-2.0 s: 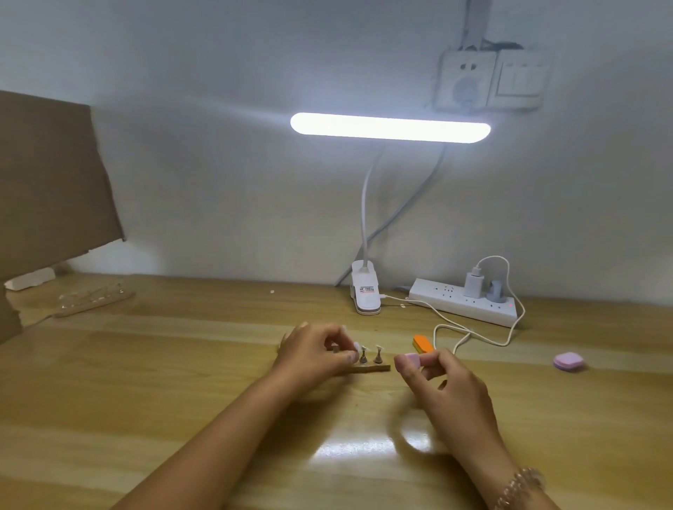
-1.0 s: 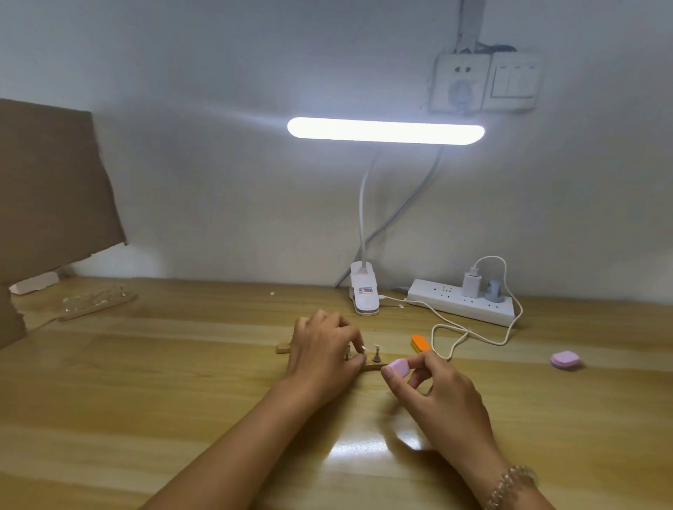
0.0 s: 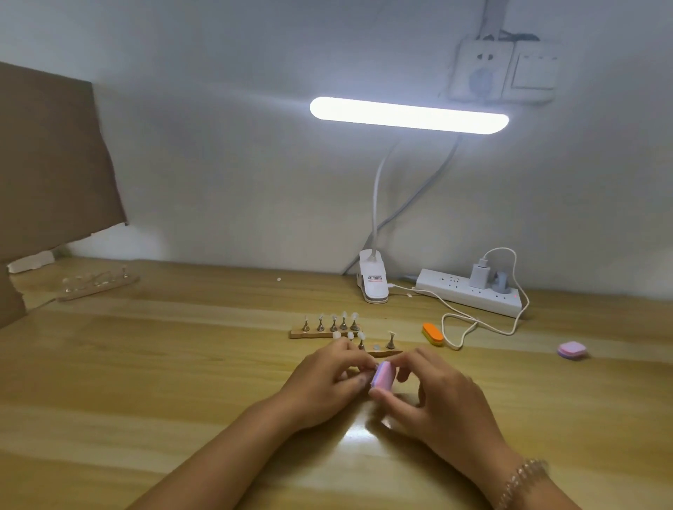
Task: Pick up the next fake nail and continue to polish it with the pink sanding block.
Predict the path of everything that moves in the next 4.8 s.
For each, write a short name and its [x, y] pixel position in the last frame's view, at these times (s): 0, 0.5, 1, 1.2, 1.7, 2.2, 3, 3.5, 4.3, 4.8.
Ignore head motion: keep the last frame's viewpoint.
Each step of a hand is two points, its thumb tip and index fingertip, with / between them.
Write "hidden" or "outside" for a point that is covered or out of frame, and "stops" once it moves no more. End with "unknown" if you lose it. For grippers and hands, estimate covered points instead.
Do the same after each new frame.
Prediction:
pink sanding block: [383, 376] [378, 378] [375, 378] [377, 377] [375, 379] [374, 380] [391, 362] [388, 364] [382, 364] [391, 361]
right hand: [372, 394]/[391, 376] [370, 391]/[386, 375] [368, 390]/[384, 373] [368, 389]/[386, 376] [368, 391]/[385, 379] [366, 392]/[386, 379] [374, 379]/[395, 369] [372, 383]/[397, 371] [369, 379]/[393, 369] [375, 385]/[395, 367]

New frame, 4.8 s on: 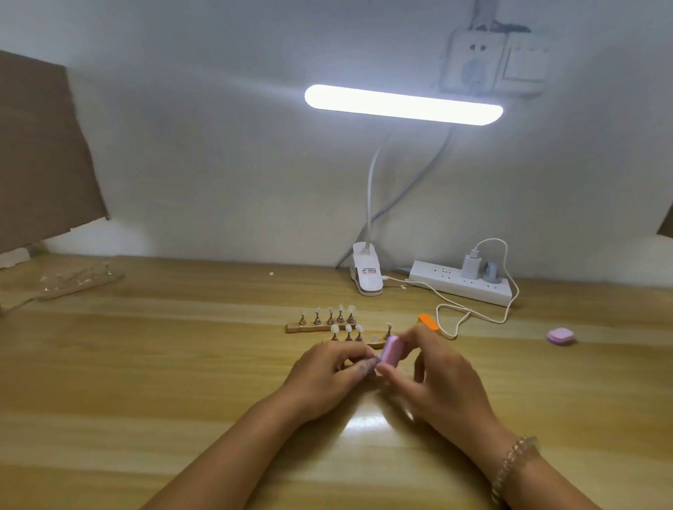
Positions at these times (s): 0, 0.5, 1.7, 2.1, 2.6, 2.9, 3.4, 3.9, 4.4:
pink sanding block: [391, 352] [388, 356] [377, 370] [380, 364] [404, 341] [378, 364] [403, 334] [386, 353] [382, 356]
right hand: [376, 376]/[396, 358] [372, 379]/[392, 360] [370, 384]/[385, 367] [370, 378]/[388, 367] [395, 352]/[406, 352] [369, 377]/[388, 367] [394, 344]/[406, 342] [374, 365]/[386, 357] [373, 366]/[383, 358]

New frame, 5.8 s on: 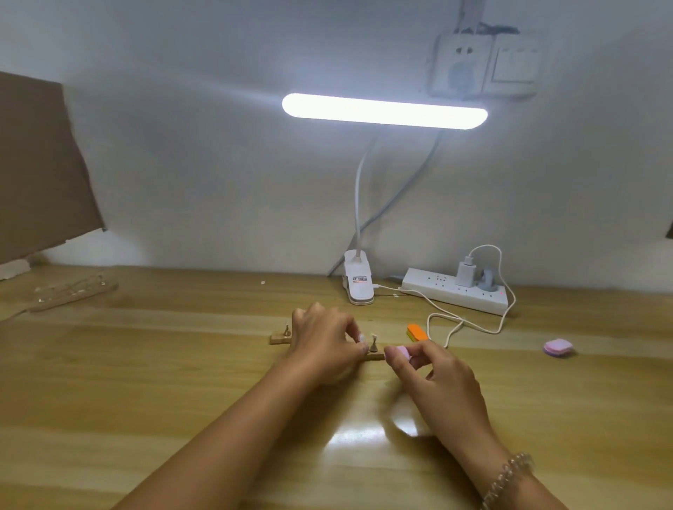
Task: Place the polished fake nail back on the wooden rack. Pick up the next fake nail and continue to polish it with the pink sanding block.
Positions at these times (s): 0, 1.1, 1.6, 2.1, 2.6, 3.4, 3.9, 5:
pink sanding block: [401, 353] [358, 387] [352, 385] [360, 372] [365, 368] [355, 379] [363, 370] [350, 381]
fake nail on metal stand: [373, 344] [354, 373] [353, 374] [352, 375] [356, 373] [348, 379] [352, 373] [345, 379]
left hand: [372, 336]/[360, 340] [357, 382]/[367, 374] [356, 388]/[377, 372] [352, 381]/[354, 380] [350, 376]/[363, 374] stops
right hand: [389, 349]/[398, 362] [349, 400]/[367, 377] [345, 392]/[367, 380] [350, 386]/[370, 376] [351, 384]/[373, 373] [346, 388]/[371, 378] [353, 380]/[379, 375] [344, 387]/[367, 377]

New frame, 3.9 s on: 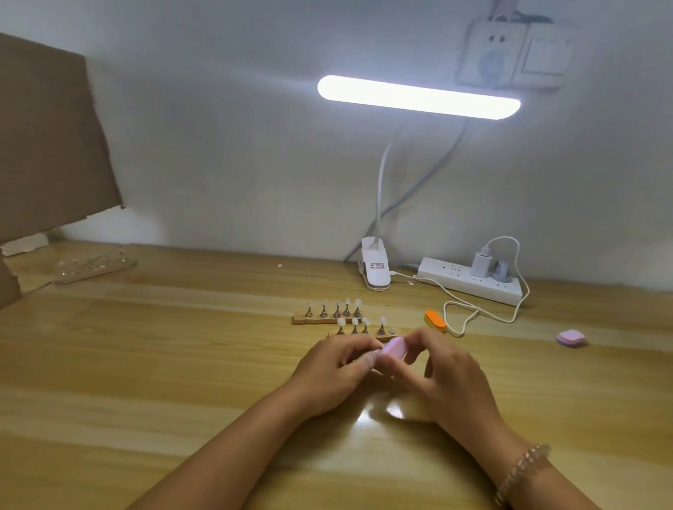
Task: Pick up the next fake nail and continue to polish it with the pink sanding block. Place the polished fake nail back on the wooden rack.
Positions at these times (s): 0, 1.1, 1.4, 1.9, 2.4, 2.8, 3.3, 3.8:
pink sanding block: [393, 349] [381, 359] [400, 343] [401, 345] [395, 348] [390, 347] [404, 364] [402, 364]
fake nail on metal stand: [377, 353] [370, 358] [384, 352] [391, 359] [381, 354] [378, 352] [380, 346] [351, 320]
left hand: [379, 354]/[389, 361] [377, 355]/[388, 360] [381, 355]/[388, 361] [388, 363]/[393, 365] [383, 358]/[392, 361] [376, 353]/[388, 355] [374, 347]/[381, 348] [358, 327]/[346, 320]
right hand: [384, 359]/[405, 356] [375, 365]/[394, 357] [387, 354]/[402, 352] [395, 344]/[397, 347] [381, 359]/[402, 355] [379, 365]/[405, 359] [386, 370]/[400, 351] [400, 312]/[401, 314]

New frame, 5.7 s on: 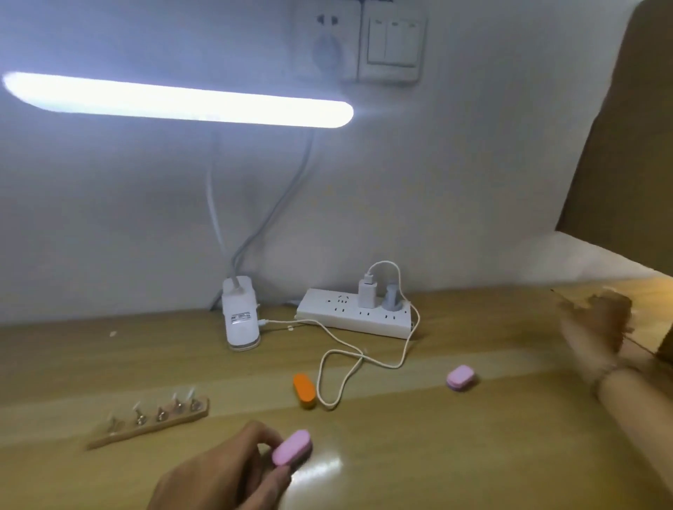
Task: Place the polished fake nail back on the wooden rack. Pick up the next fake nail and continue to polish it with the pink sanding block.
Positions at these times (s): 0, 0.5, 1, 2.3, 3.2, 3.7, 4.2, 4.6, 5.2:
pink sanding block: [292, 449] [274, 469] [291, 472] [283, 479] outside outside [224, 508] [218, 500] [201, 491]
wooden nail rack: [149, 424] [138, 431] [165, 472] [132, 508] outside stops
fake nail on metal stand: [193, 401] [198, 397] [235, 417] [274, 443] [239, 451] [233, 451] [246, 479] [240, 471] [233, 460]
left hand: [296, 468]/[281, 422] [122, 456]/[87, 428] [144, 474]/[135, 465] [155, 454]/[155, 420] [210, 484]/[208, 486] [201, 476]/[210, 489] [213, 503]/[229, 497] outside/[237, 498] [200, 494]/[224, 495]
right hand: [558, 307]/[600, 297] [249, 480]/[276, 461] [270, 467]/[286, 452] [252, 474]/[253, 482] [200, 509]/[228, 486] outside/[247, 450] outside/[240, 491] outside/[222, 492] [197, 508]/[207, 499]

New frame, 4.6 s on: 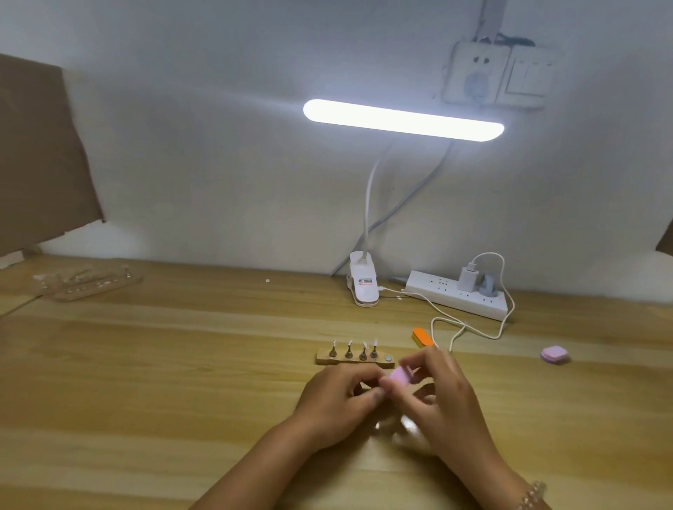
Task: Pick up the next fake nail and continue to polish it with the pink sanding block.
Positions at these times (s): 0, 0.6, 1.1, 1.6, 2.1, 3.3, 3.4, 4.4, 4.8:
pink sanding block: [399, 376] [391, 367] [399, 369] [393, 373] [386, 380] [385, 384] [410, 365] [395, 369] [384, 384]
left hand: [387, 389]/[399, 386] [379, 375]/[391, 381] [378, 375]/[390, 384] [381, 374]/[387, 386] [382, 377]/[387, 386] [378, 376]/[383, 384] [375, 372]/[382, 379] [377, 377]/[391, 378] [381, 383]/[393, 382]
right hand: [378, 386]/[399, 373] [385, 378]/[392, 373] [384, 384]/[406, 368] [384, 388]/[400, 375] [380, 390]/[398, 381] [380, 399]/[389, 376] [396, 380]/[412, 359] [384, 383]/[394, 370] [376, 395]/[386, 377]

